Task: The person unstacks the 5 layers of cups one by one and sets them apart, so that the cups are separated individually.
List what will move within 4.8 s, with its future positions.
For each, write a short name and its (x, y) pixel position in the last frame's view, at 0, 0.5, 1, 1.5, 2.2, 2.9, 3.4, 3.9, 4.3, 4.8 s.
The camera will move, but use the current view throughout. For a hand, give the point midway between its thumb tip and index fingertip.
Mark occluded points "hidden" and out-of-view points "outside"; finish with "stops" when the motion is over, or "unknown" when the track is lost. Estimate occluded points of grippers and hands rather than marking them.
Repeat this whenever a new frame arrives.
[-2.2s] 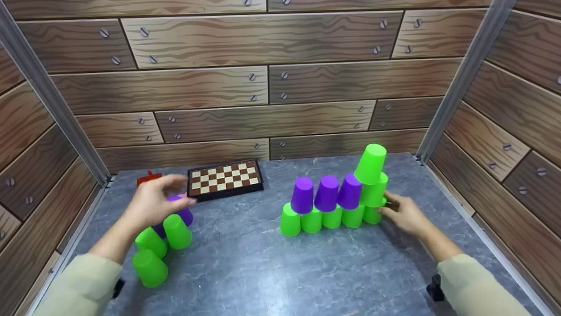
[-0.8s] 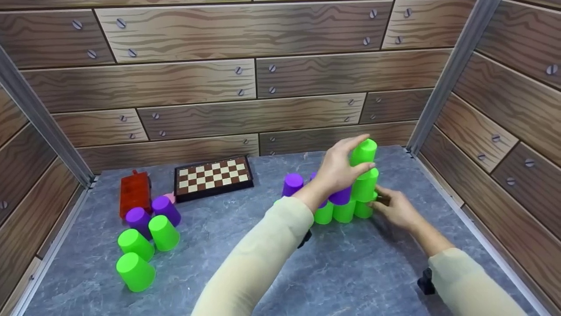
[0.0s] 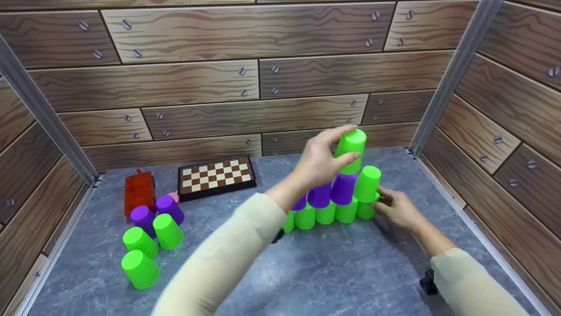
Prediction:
green plastic cup: (352, 150) (274, 160) (214, 180) (189, 207) (174, 239) (172, 252) stops
left hand: (362, 145) (288, 153) (227, 175) (201, 201) (190, 232) (188, 248) (187, 249) (197, 229) (261, 196) (299, 182)

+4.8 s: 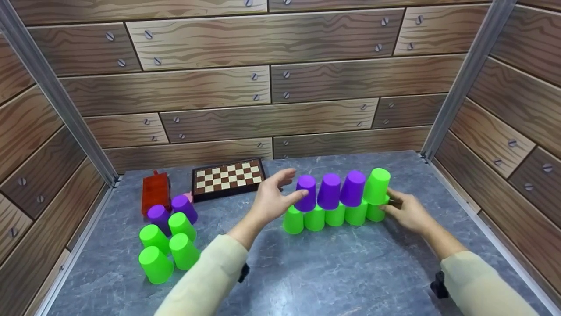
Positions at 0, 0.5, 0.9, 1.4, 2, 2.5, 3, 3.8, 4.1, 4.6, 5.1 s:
purple plastic cup: (305, 193) (306, 193) (306, 193) (270, 181) (224, 180) (210, 190) (207, 200) (205, 203) (203, 203) stops
left hand: (309, 184) (319, 184) (317, 184) (284, 173) (238, 175) (223, 184) (220, 194) (219, 199) (218, 199) (242, 180) (324, 176)

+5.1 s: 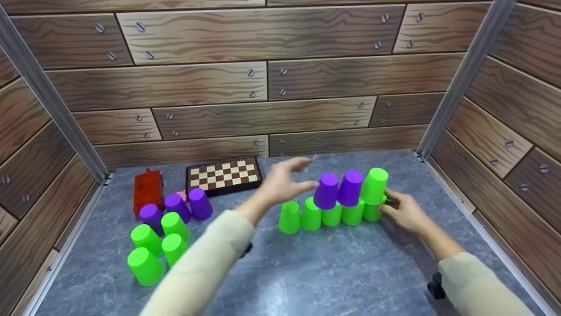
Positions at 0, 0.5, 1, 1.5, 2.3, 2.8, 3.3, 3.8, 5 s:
purple plastic cup: (326, 190) (328, 191) (304, 181) (261, 175) (213, 201) (202, 221) stops
left hand: (322, 175) (341, 183) (318, 172) (274, 166) (227, 195) (217, 215) stops

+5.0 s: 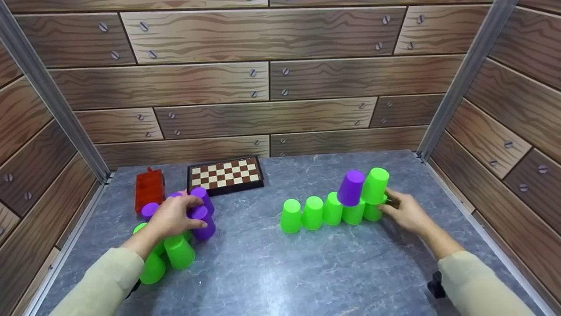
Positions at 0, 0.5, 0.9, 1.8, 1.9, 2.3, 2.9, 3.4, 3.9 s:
purple plastic cup: (351, 188) (351, 188) (351, 188) (342, 187) (332, 184) (289, 182) (238, 203) (215, 224) (207, 238)
left hand: (215, 217) (249, 190) (334, 176) (355, 178) (347, 176) (304, 174) (254, 198) (231, 218) (222, 232)

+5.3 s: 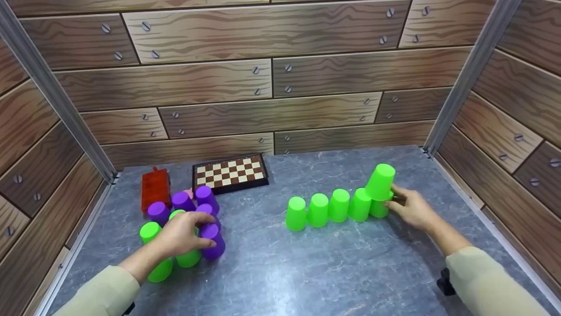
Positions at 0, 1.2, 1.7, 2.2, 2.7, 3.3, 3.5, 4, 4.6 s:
green plastic cup: (380, 182) (380, 182) (380, 182) (381, 182) (332, 174) (255, 169) (246, 172) (232, 182) (228, 189)
left hand: (227, 235) (346, 178) (383, 174) (393, 175) (344, 166) (267, 164) (258, 167) (245, 177) (239, 186)

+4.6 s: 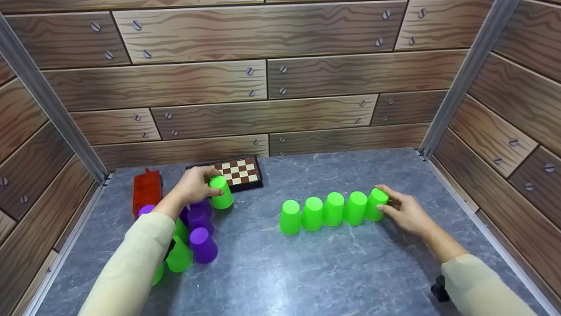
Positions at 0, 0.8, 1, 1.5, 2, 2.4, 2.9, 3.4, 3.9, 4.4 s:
green plastic cup: (290, 217) (290, 217) (290, 217) (290, 217) (290, 217) (290, 217) (290, 217) (263, 206) (230, 209) (221, 215)
left hand: (233, 188) (233, 194) (232, 195) (234, 190) (280, 187) (308, 206) (306, 213) (279, 203) (247, 206) (237, 211)

